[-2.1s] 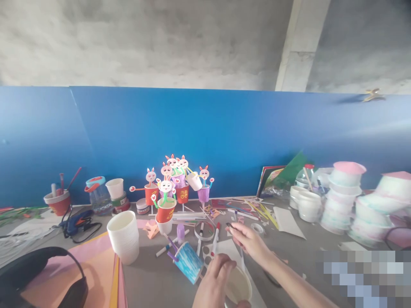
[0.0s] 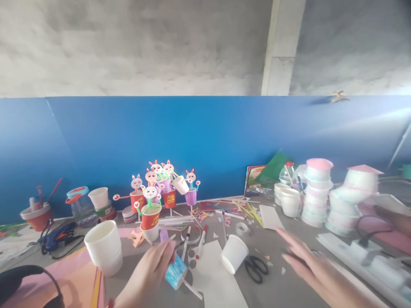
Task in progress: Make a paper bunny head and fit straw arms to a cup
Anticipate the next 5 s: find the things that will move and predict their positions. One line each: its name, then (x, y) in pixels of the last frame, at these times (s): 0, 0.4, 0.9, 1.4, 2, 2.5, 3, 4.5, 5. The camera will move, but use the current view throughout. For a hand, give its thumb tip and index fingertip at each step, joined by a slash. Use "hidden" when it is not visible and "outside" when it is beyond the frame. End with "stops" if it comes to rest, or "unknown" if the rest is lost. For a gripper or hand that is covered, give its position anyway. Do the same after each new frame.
small white paper cup: (234, 254) (231, 250) (214, 270) (220, 281) (221, 282) (221, 280) (222, 282) (229, 289) (230, 292)
black-grip pen: hidden (248, 242) (231, 290) (237, 304) (236, 304) (237, 305) (236, 303) hidden outside

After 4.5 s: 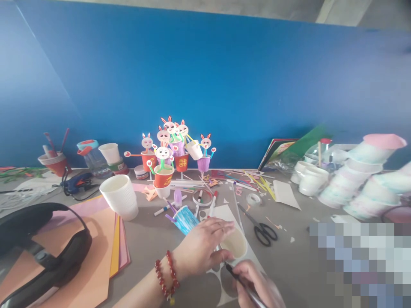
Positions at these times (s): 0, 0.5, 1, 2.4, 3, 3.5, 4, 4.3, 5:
black-grip pen: hidden (241, 286) (258, 284) (264, 240) (278, 269) (251, 219) (237, 208) (252, 218) (236, 293)

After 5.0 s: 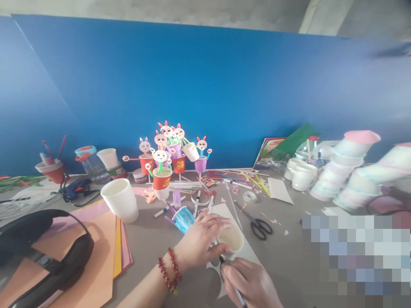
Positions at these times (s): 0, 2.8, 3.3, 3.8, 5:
black-grip pen: (234, 284) (211, 199) (208, 203) (221, 200) (243, 207)
right hand: (231, 270)/(228, 288) (201, 222)/(196, 219) (202, 218)/(198, 217) (210, 212)/(207, 212) (249, 217)/(238, 210)

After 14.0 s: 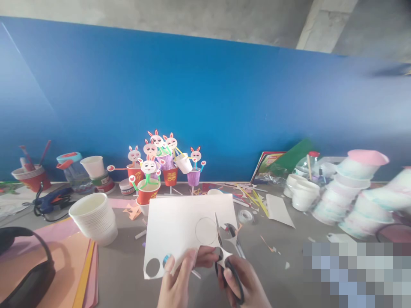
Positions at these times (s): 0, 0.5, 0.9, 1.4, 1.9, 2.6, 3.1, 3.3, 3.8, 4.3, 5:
black-handled scissors: (225, 258) (225, 258) (223, 258) (223, 259) (223, 260) (223, 260) (222, 263) (223, 264) (224, 264) (225, 265) (227, 267)
right hand: (224, 265)/(221, 284) (223, 265)/(224, 282) (222, 265)/(223, 281) (223, 267)/(227, 283) (224, 269)/(228, 285) (225, 272)/(231, 287) (223, 276)/(226, 288) (224, 277)/(226, 285) (226, 277)/(230, 288) (227, 281)/(234, 288) (229, 284)/(229, 285)

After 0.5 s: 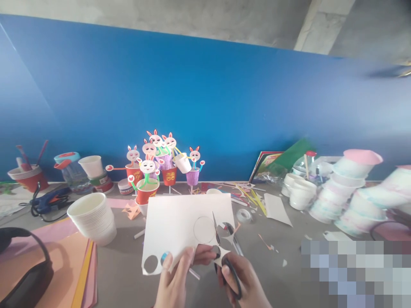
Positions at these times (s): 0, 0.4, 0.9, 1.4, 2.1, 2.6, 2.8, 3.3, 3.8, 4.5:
black-handled scissors: (223, 257) (222, 256) (221, 258) (221, 259) (221, 259) (220, 262) (222, 262) (222, 262) (223, 264) (225, 266)
right hand: (221, 263)/(223, 280) (220, 264)/(222, 279) (222, 266)/(225, 281) (222, 268)/(226, 283) (223, 270)/(229, 285) (221, 274)/(224, 286) (222, 275)/(225, 283) (224, 275)/(228, 286) (225, 279)/(232, 286) (227, 282)/(227, 283)

